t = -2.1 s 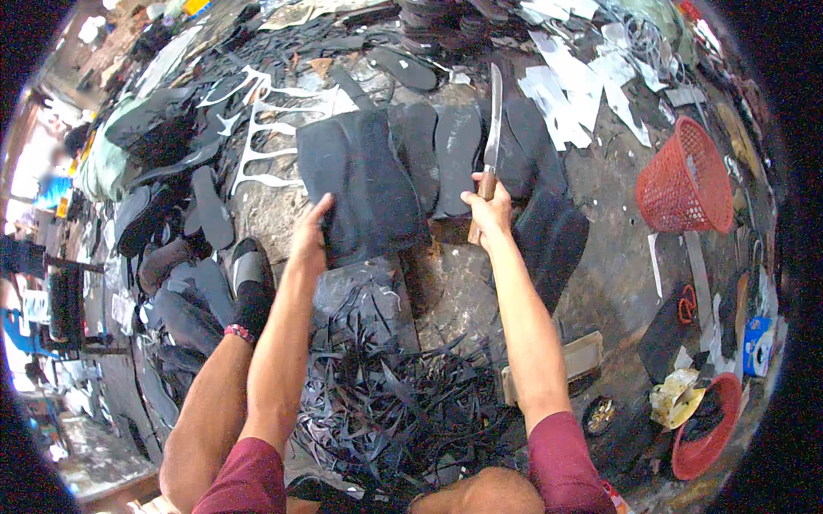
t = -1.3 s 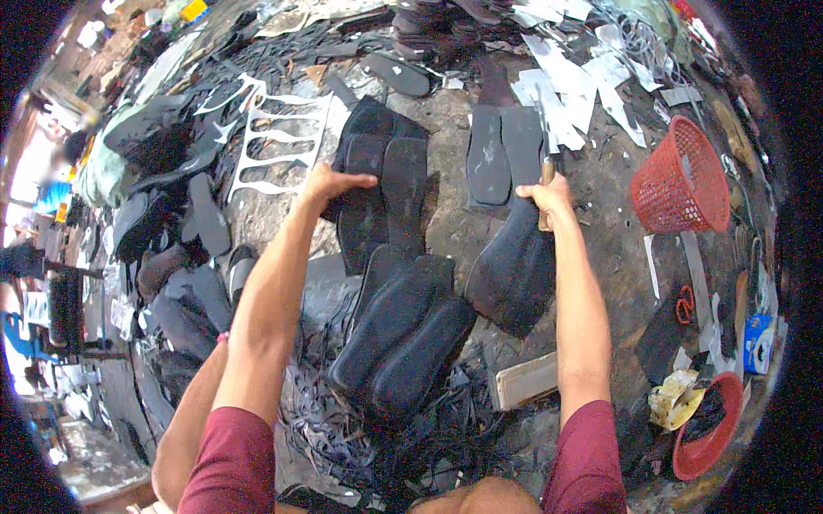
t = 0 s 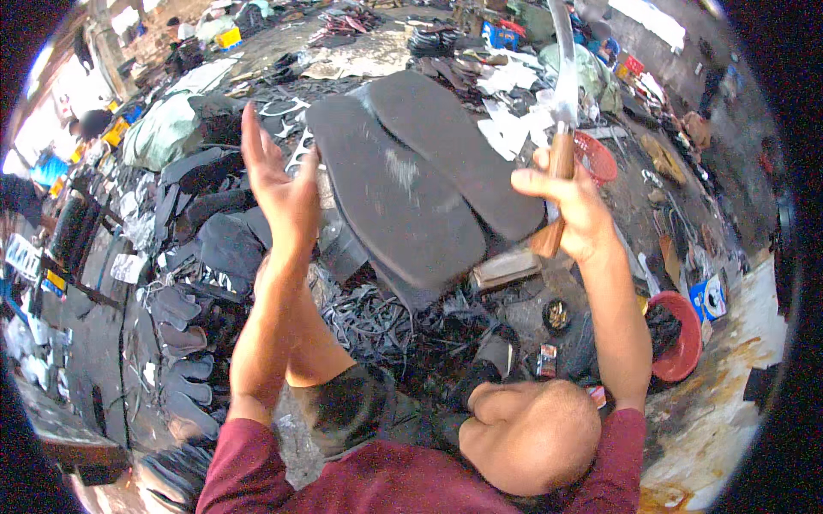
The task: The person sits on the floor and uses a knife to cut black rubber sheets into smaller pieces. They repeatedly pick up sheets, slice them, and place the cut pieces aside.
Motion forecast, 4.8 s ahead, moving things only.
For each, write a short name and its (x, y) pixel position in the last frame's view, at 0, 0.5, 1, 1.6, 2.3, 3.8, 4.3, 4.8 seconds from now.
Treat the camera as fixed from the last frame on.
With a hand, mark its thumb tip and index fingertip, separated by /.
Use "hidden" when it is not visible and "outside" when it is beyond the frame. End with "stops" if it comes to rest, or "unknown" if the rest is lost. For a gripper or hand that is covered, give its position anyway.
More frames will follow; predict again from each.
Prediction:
long knife with wooden handle: (563, 128) (610, 145) (659, 146) (611, 187) (422, 346) (300, 214) (343, 338) (315, 322)
black rubber sole with white scuff: (396, 193) (468, 151) (527, 150) (438, 211) (336, 243) (356, 272) (308, 318) (306, 287)
plain black rubber sole: (457, 152) (528, 141) (583, 144) (501, 191) (367, 237) (411, 286) (406, 336) (426, 316)
left hand: (317, 155)/(275, 131) (437, 308)/(436, 296) (330, 307)/(326, 310) (382, 247)/(399, 238) (344, 274)/(322, 275) (371, 354)/(346, 326) (308, 315)/(322, 313) (324, 322)/(329, 321)
right hand: (515, 184)/(531, 162) (560, 165)/(575, 150) (627, 168)/(632, 166) (550, 234)/(571, 231) (476, 393)/(469, 377) (423, 321)/(421, 311) (414, 362)/(412, 346) (413, 329)/(404, 313)

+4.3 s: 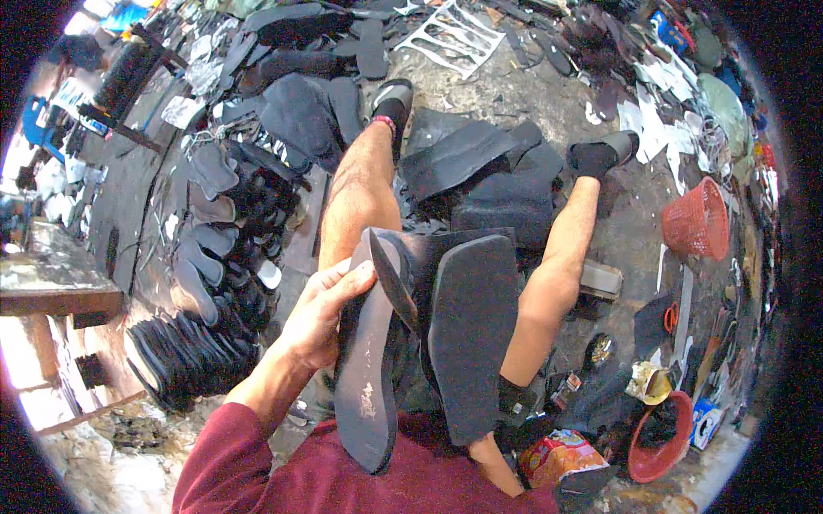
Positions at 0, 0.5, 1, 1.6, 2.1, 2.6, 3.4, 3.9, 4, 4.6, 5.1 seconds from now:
long knife with wooden handle: (396, 289) (371, 261) (392, 277) (496, 293) (425, 291) (445, 357) (363, 177) (421, 319) (405, 303) (495, 275) (499, 314)
black rubber sole with white scuff: (369, 360) (369, 327) (388, 365) (444, 210) (407, 262) (380, 256) (374, 318) (383, 348) (387, 342) (411, 350) (430, 237)
plain black rubber sole: (472, 334) (507, 329) (539, 261) (473, 314) stops
left hand: (366, 270)/(386, 267) (384, 290)/(391, 281) (410, 312)/(422, 305) (460, 218)/(460, 205) (426, 313)/(426, 291) (403, 311)/(404, 292) (368, 317)/(360, 265) (384, 312)/(384, 287) (394, 321)/(395, 295) (364, 302)/(401, 284) (438, 257)/(437, 241)
right hand: (462, 359)/(468, 336) (484, 333)/(484, 303) (500, 288)/(480, 259) (495, 370)/(513, 343) (478, 372)/(487, 338) (498, 417)/(497, 395) (437, 291)/(432, 250) (504, 365)/(497, 332) (502, 345)/(493, 312) (522, 303)/(506, 262) (517, 384)/(550, 346)

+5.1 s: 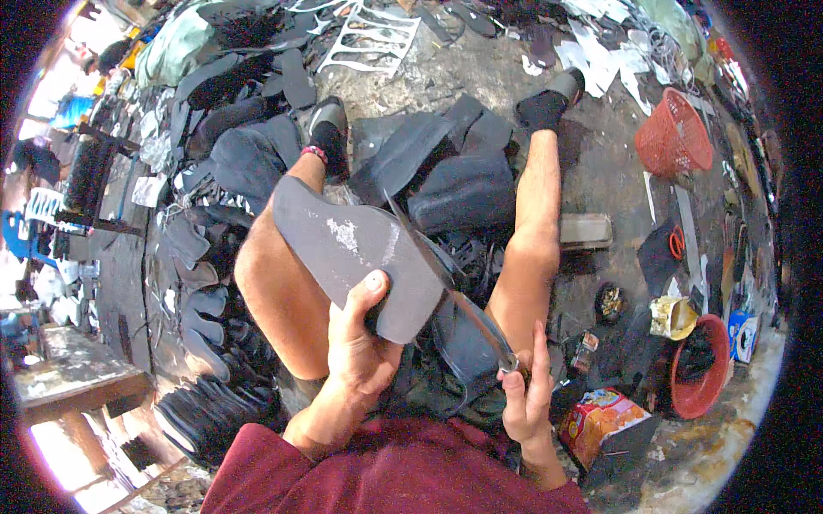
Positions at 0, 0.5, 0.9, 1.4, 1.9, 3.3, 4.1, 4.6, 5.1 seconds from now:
long knife with wooden handle: (465, 306) (356, 264) (498, 217) (573, 266) (597, 275) (334, 280) (435, 251) (473, 322) (350, 256)
black rubber sole with white scuff: (363, 257) (356, 289) (408, 350) (188, 75) hidden hidden hidden hidden hidden
plain black rubber sole: (465, 347) (465, 347) (465, 347) (465, 347) (476, 345) (331, 349) (299, 304) (369, 266) (359, 288)
left hand: (368, 276)/(377, 257) (389, 348)/(375, 306) (384, 312)/(368, 268) (190, 162)/(202, 147) (452, 325)/(473, 305) (340, 327)/(346, 311) (342, 297)/(348, 249) (379, 274)/(387, 256) (397, 345)/(386, 308)
right hand: (504, 371)/(530, 323) (427, 310)/(432, 254) (449, 293)/(456, 252) (540, 305)/(536, 293) (552, 318)/(555, 303) (445, 318)/(419, 287) (494, 323)/(481, 272) (520, 384)/(515, 362) (438, 303)/(422, 273)

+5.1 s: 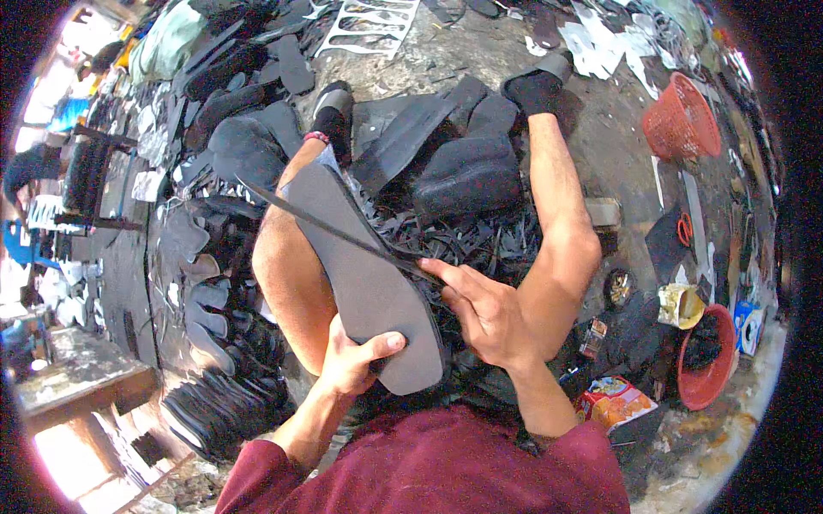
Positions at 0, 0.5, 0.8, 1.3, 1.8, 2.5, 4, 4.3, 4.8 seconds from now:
long knife with wooden handle: (354, 242) (289, 223) (401, 330) (342, 302) (341, 272) (457, 334) (582, 162) (573, 218) (569, 229)
plain black rubber sole: (364, 276) (385, 355) (345, 384) (345, 371) (384, 373) (349, 255) (460, 254) (195, 19) hidden
black rubber sole with white marks: (395, 141) (395, 141) (395, 141) (395, 141) (395, 141) (395, 141) (395, 141) (395, 141) (372, 103)
black rubber sole with white speckles: (414, 146) (414, 146) (414, 146) (414, 146) (414, 146) (414, 146) (414, 146) (414, 146) (398, 97)
left hand: (405, 336)/(393, 295) (350, 310)/(352, 271) (311, 303)/(335, 286) (343, 326)/(349, 310) (324, 327)/(379, 313) (376, 290)/(383, 271) (407, 352)/(404, 300) (266, 72)/(265, 72) (373, 139)/(360, 118)
right hand: (448, 291)/(432, 259) (402, 295)/(385, 252) (451, 371)/(441, 347) (461, 320)/(428, 286) (469, 266)/(435, 261) (508, 378)/(501, 354) (526, 209)/(540, 183) (543, 242)/(543, 230) (538, 279)/(540, 260)

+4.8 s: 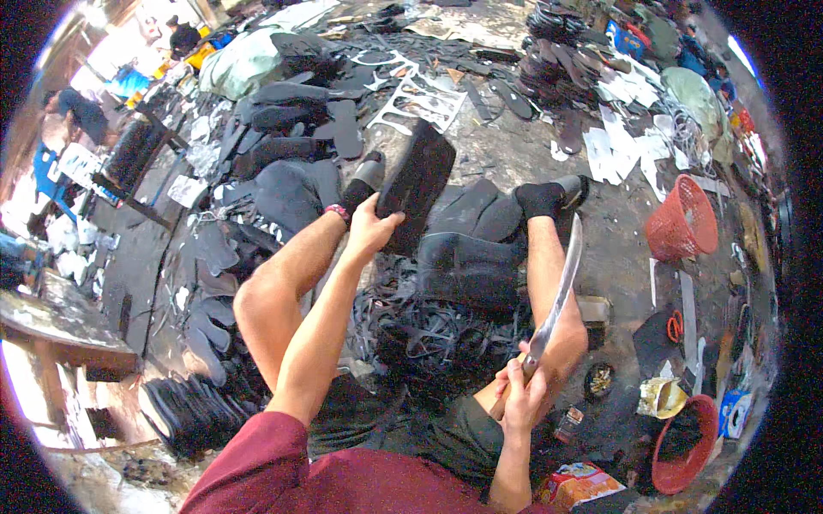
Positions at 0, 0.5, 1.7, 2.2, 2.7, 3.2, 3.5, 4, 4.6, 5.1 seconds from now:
long knife with wooden handle: (550, 319) (437, 386) (341, 283) (390, 211) (406, 342) (364, 358) (323, 345) (440, 326) (444, 379) (370, 247)
black rubber sole with white marks: (406, 186) (346, 288) (342, 309) (377, 318) (332, 390) (329, 400) (339, 414) (363, 257) (378, 300) (367, 322)
black rubber sole with white speckles: (428, 186) (402, 249) (401, 284) (443, 217) stops
left hand: (401, 217)/(393, 196) (354, 295)/(347, 283) (357, 342)/(338, 316) (380, 358)/(362, 329) (329, 327)/(347, 318) (337, 359)/(350, 349) (365, 382)/(372, 373) (375, 316)/(372, 270) (391, 331)/(390, 299) (377, 377)/(377, 326)
right hand: (516, 358)/(521, 343) (472, 441)/(472, 422) (412, 371)/(417, 343) (400, 265)/(414, 231) (433, 401)/(433, 374) (430, 398)/(420, 372) (401, 353)/(379, 336) (458, 363)/(457, 325) (473, 429)/(475, 407) (408, 327)/(412, 304)

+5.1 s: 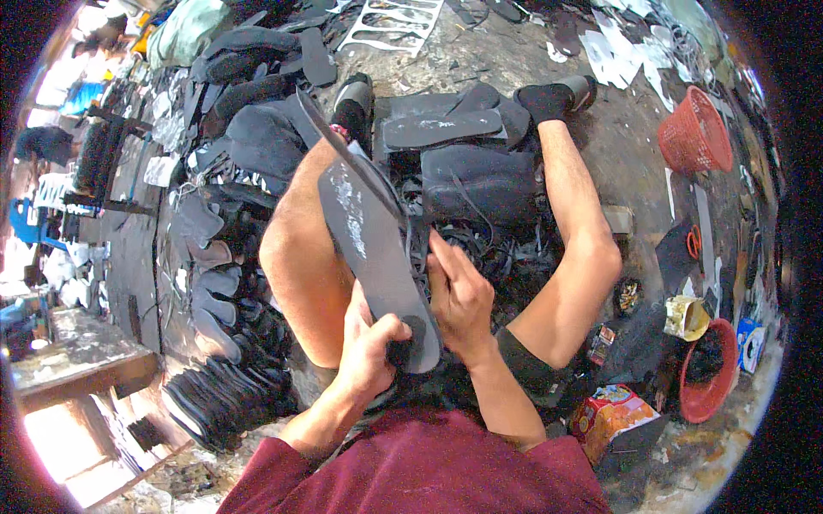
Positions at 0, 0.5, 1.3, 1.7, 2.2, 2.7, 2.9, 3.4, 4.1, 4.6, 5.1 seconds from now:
long knife with wooden handle: (366, 173) (319, 241) (387, 342) (388, 364) (422, 283) (415, 286) (400, 253) (567, 194) (570, 229) (579, 244) (505, 201)
black rubber sole with white marks: (379, 263) (387, 338) (395, 403) (421, 414) (283, 216) (303, 223) (323, 232) (453, 249) (234, 134) hidden hidden
black rubber sole with white speckles: (444, 128) (444, 128) (444, 128) (444, 128) (444, 128) (444, 128) (444, 128) (444, 128) (444, 128) (447, 136) (385, 219)
left hand: (403, 328)/(392, 265) (342, 303)/(342, 260) (399, 376)/(401, 358) (466, 391)/(464, 366) (294, 232)/(304, 219) (345, 271)/(329, 233) (411, 315)/(392, 270) (410, 306)/(416, 273) (302, 132)/(311, 136) (454, 163)/(445, 118) (369, 182)/(367, 169)
right hand: (429, 261)/(429, 233) (428, 304)/(416, 265) (497, 359)/(479, 311) (511, 339)/(473, 314) (501, 344)/(492, 315) (489, 339)/(482, 311) (468, 294)/(457, 261) (490, 247)/(504, 212) (540, 259)/(539, 249) (547, 273)/(545, 263) (521, 282)/(515, 251)

